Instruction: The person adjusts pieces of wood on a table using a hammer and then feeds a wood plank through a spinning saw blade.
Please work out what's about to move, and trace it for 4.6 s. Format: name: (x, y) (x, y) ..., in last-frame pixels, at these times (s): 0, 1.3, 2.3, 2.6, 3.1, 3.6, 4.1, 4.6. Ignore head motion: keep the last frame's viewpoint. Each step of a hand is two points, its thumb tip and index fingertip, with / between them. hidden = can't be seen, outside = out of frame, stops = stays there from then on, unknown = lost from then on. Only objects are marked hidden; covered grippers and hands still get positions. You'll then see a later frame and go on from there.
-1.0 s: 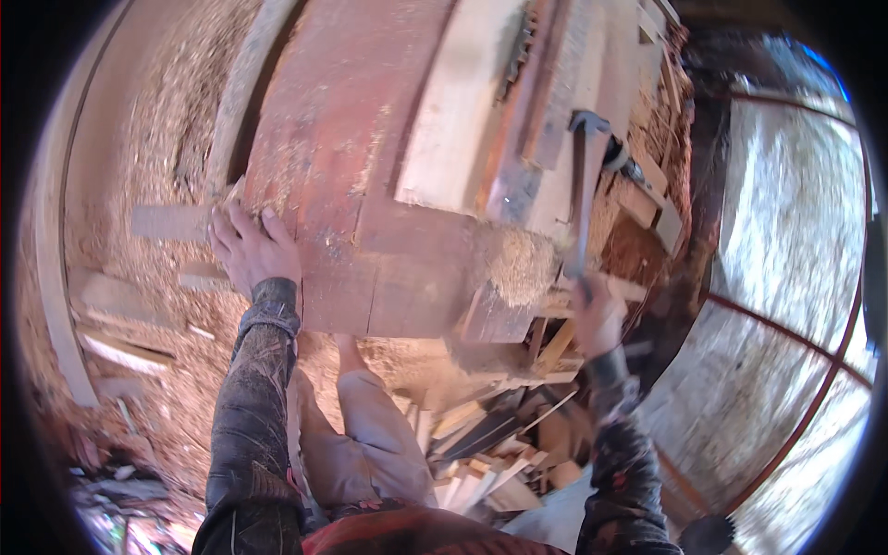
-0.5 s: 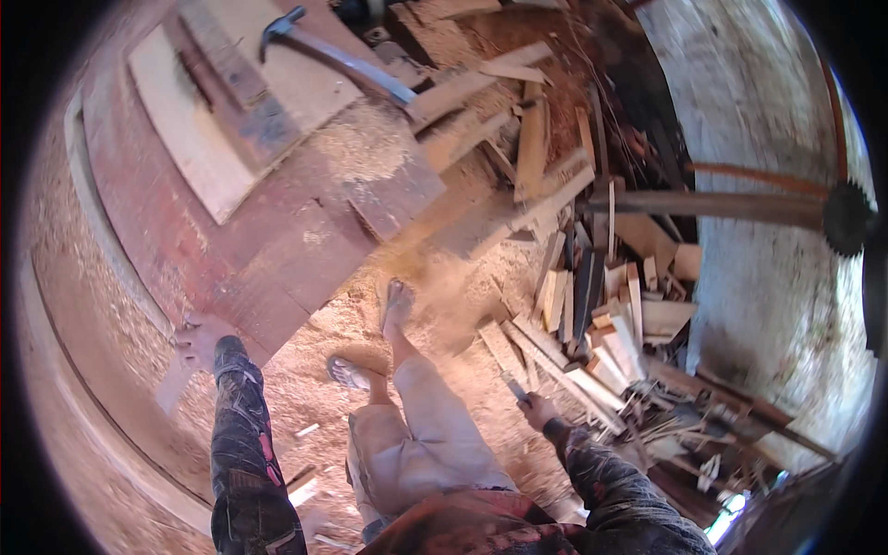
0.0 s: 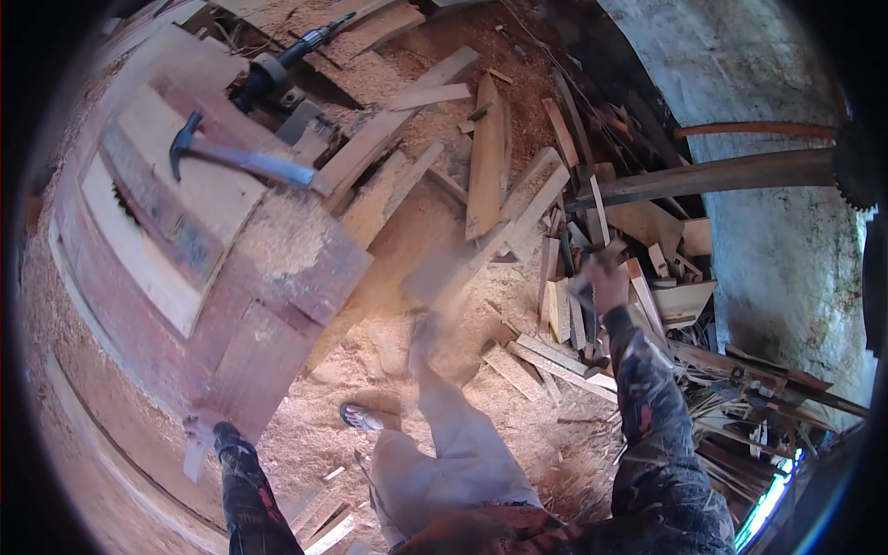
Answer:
flat grey metal file: (584, 246) (530, 199) (533, 209) (533, 209) (533, 209) hidden hidden hidden
left hand: (195, 410)/(190, 416) (190, 423)/(183, 432) (185, 418)/(186, 434) (188, 418)/(191, 432) (209, 403)/(199, 414) (210, 389)/(202, 405) (230, 396)/(209, 398) (303, 515)/(304, 518)
right hand: (592, 265)/(591, 265) (554, 209)/(545, 206) (508, 382)/(511, 385) (458, 401)/(469, 403) (462, 410)/(465, 400) (447, 397)/(452, 389) (415, 435)/(416, 428) (428, 453)/(429, 450)

